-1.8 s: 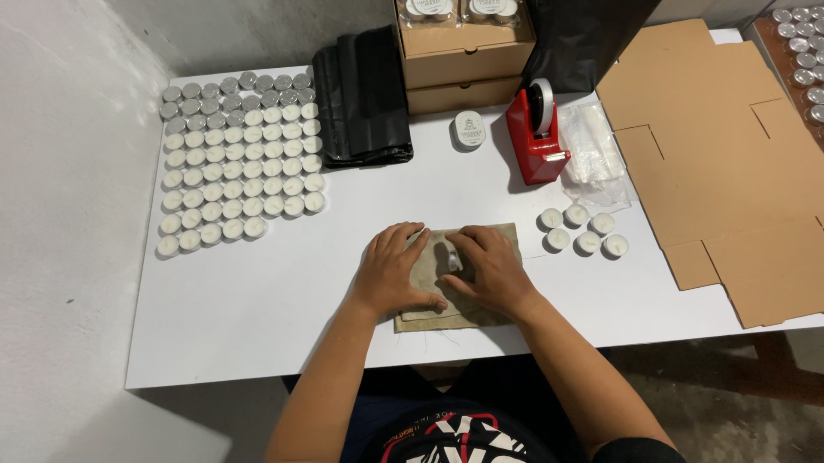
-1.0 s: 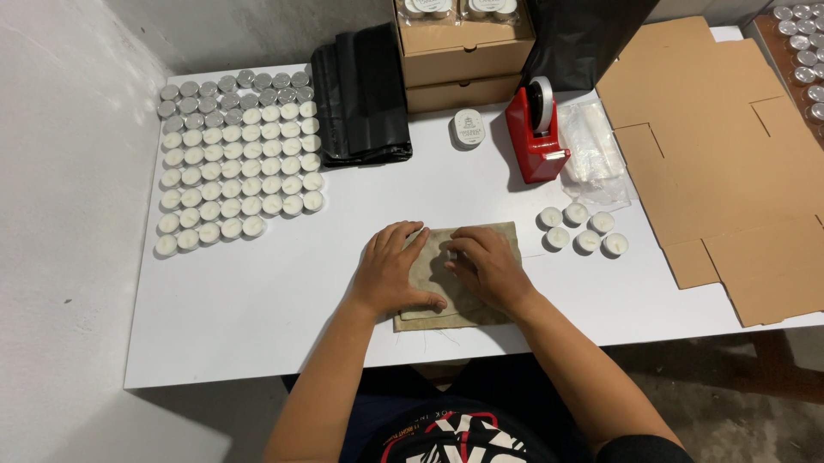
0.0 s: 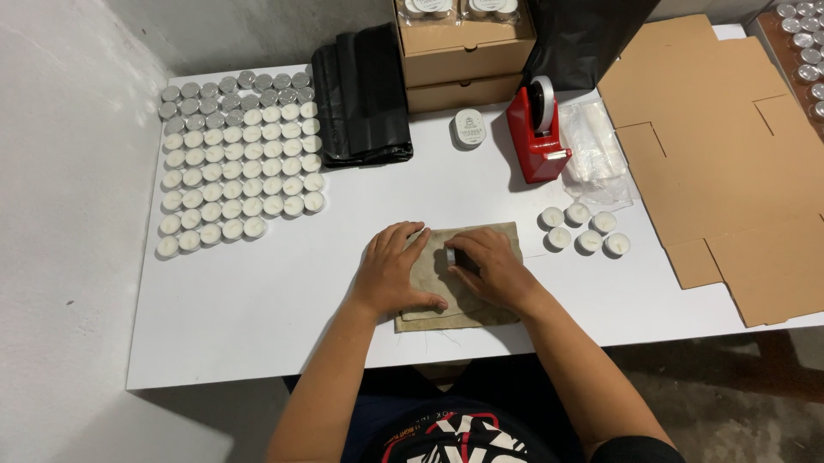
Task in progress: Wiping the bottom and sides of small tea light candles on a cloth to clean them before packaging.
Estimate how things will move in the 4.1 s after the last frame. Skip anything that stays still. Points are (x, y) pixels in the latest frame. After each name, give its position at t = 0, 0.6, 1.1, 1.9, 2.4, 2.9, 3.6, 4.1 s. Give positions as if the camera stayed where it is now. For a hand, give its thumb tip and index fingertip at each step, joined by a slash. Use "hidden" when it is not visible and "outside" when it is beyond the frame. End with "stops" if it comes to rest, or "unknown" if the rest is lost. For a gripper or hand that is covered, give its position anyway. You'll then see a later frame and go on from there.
right hand: (451, 268)/(447, 247) (454, 257)/(449, 245) (446, 270)/(453, 254) (455, 253)/(454, 231) (450, 268)/(456, 251) (456, 261)/(455, 237) (456, 263)/(455, 238) (457, 256)/(453, 244)

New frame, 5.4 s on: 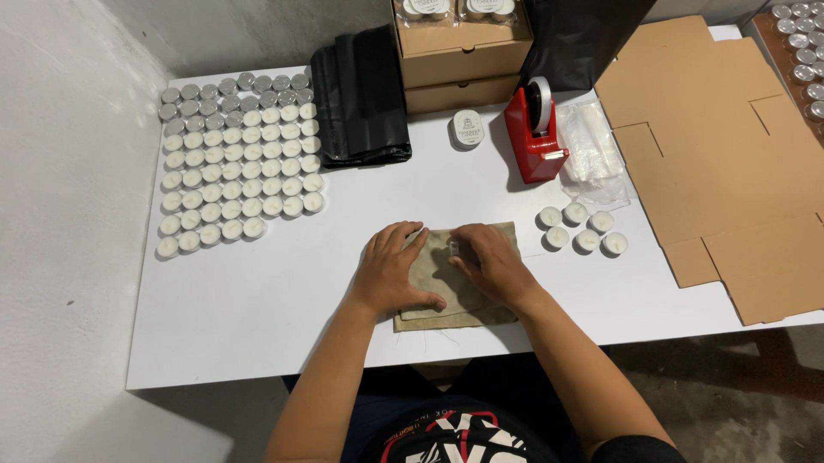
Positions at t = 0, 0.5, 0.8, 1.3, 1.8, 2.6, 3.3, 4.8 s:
white tea light candle: (456, 247) (454, 267) (583, 222) (634, 220) stops
white tea light candle: (254, 228) (254, 228) (254, 228) (254, 228) (254, 228) (286, 251) (453, 263) (453, 269)
left hand: (448, 308)/(427, 232) (448, 306)/(427, 233) (448, 307)/(427, 232) (444, 310)/(427, 234) (439, 300)/(421, 234) (297, 252)/(287, 243) (456, 303)/(439, 239) (452, 317)/(437, 236)
right hand: (454, 258)/(450, 237) (454, 279)/(450, 257) (564, 231)/(573, 207) (628, 227)/(631, 206) (485, 280)/(485, 252) (477, 272)/(484, 249) (475, 273)/(479, 246) (449, 281)/(449, 259)

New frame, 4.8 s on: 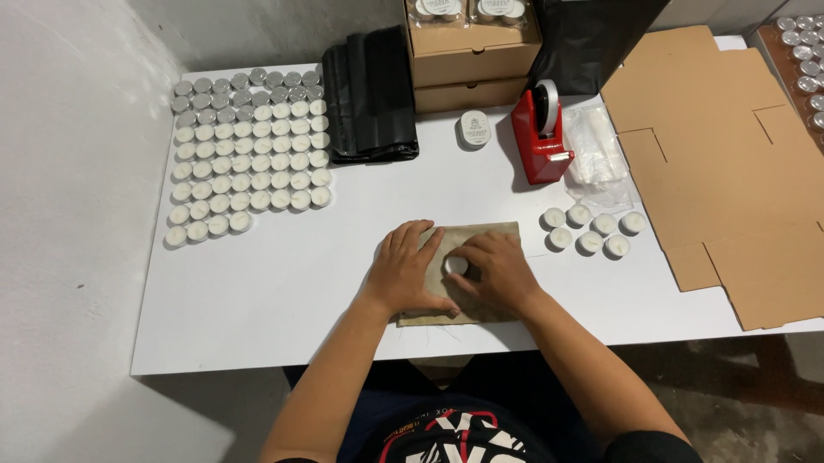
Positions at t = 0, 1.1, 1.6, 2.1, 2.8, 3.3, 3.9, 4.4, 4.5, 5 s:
white tea light candle: (457, 265) (467, 250) (450, 276) (467, 249) (475, 243) (460, 258) (462, 253) stops
right hand: (452, 277)/(453, 255) (462, 261)/(466, 240) (442, 290)/(444, 269) (461, 258)/(464, 239) (469, 253)/(472, 234) (460, 273)/(457, 248) (458, 265)/(456, 243) (464, 253)/(460, 242) (457, 260)/(459, 243) (463, 251)/(459, 240)

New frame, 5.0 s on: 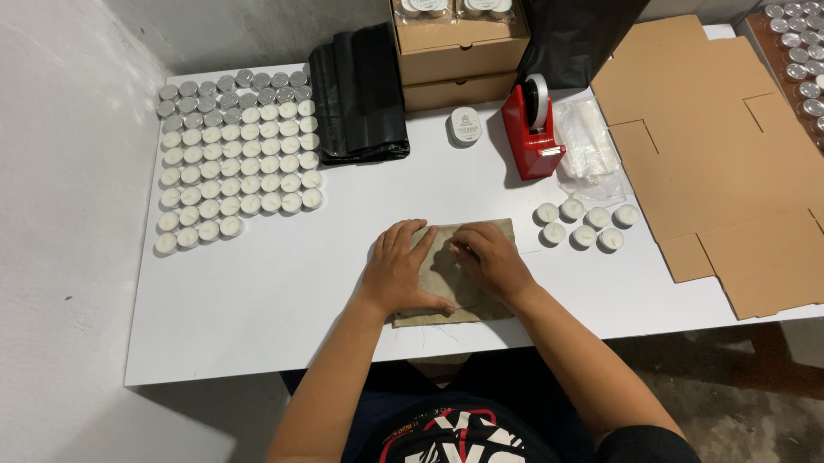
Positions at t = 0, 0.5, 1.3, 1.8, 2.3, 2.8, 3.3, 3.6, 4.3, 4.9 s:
white tea light candle: (457, 248) (457, 242) (456, 245) (456, 247) (457, 243) (453, 261) (455, 260) (457, 248) (458, 244) (592, 218)
right hand: (456, 249)/(452, 239) (452, 254)/(451, 233) (451, 255)/(450, 237) (458, 246)/(451, 237) (454, 252)/(449, 225) (450, 271)/(448, 251) (450, 270)/(450, 249) (457, 249)/(452, 237) (451, 253)/(448, 233) (579, 228)/(595, 198)

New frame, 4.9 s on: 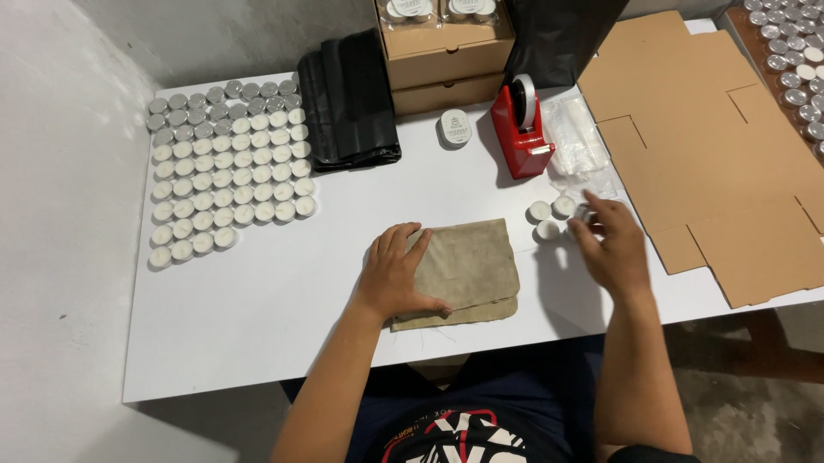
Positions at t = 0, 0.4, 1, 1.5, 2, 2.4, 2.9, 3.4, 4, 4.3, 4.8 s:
white tea light candle: (585, 213) (635, 230) (625, 229) stops
white tea light candle: (224, 238) (224, 238) (224, 238) (221, 235) (242, 245) (395, 266) (437, 261) (432, 270) (447, 243) (446, 243) (430, 276)
left hand: (452, 313)/(429, 233) (452, 315)/(429, 232) (453, 309)/(429, 233) (235, 239)/(222, 227) (257, 251)/(244, 243) (409, 277)/(406, 253) (443, 299)/(422, 234) (444, 313)/(422, 227) (446, 314)/(424, 235) stops
right hand: (573, 224)/(586, 194) (630, 241)/(642, 220) (489, 263)/(487, 235) (453, 277)/(452, 248) (452, 278)/(452, 249) (452, 278)/(451, 250) (442, 269)/(436, 243) (430, 284)/(425, 263) (447, 254)/(444, 237) (446, 255)/(443, 236) (427, 288)/(421, 268)

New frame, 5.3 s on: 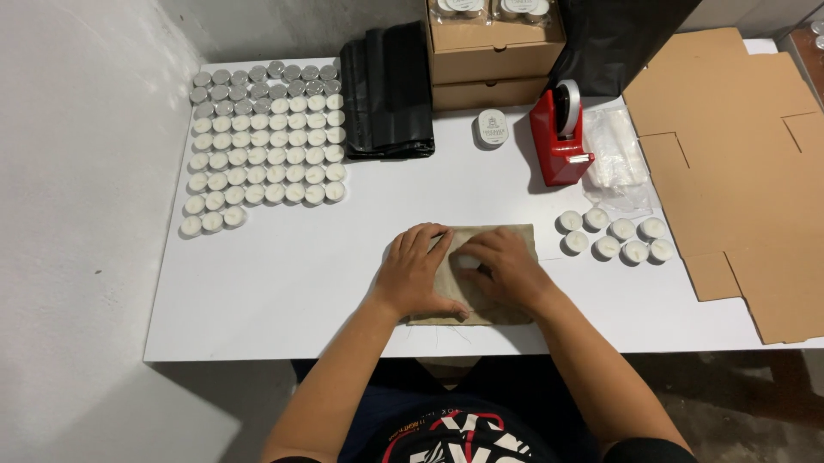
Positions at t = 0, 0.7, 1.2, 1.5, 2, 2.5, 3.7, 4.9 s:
right hand: (462, 272)/(458, 252) (467, 269)/(459, 246) (469, 264)/(463, 240) (462, 270)/(465, 251) (463, 265)/(466, 246) (468, 258)/(469, 237) stops

